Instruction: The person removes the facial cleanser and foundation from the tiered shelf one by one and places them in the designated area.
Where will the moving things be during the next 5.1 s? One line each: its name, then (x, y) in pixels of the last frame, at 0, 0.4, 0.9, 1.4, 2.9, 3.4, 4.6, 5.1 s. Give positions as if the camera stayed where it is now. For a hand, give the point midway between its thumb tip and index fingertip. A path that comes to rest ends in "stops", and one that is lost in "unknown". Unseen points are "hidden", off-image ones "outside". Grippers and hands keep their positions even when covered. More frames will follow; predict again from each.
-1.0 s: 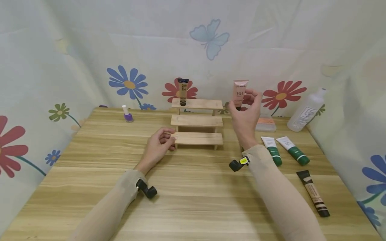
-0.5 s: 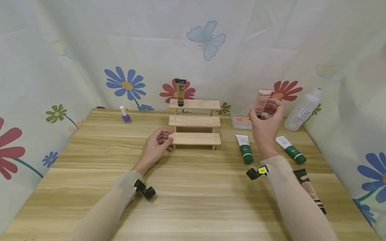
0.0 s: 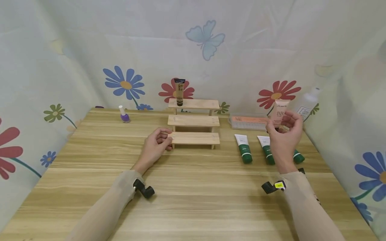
pink BB cream tube: (279, 113) (284, 132) (289, 154) (288, 172) (284, 185) stops
right hand: (272, 116) (277, 132) (282, 153) (282, 171) (277, 182) (278, 182) (228, 108) (201, 96)

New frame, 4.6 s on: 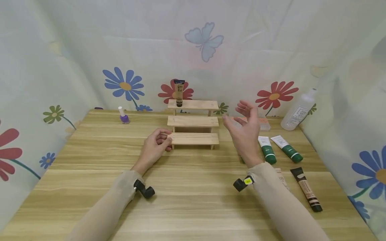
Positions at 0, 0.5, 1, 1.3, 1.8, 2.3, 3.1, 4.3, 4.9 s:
small tan foundation tube with black ends: (179, 93) (179, 93) (179, 93) (180, 92) (180, 92) (183, 92) (216, 100) (269, 138) (264, 158)
right hand: (227, 108) (201, 97) (184, 93) (177, 93) (176, 92) (180, 93) (212, 100) (263, 137) (260, 157)

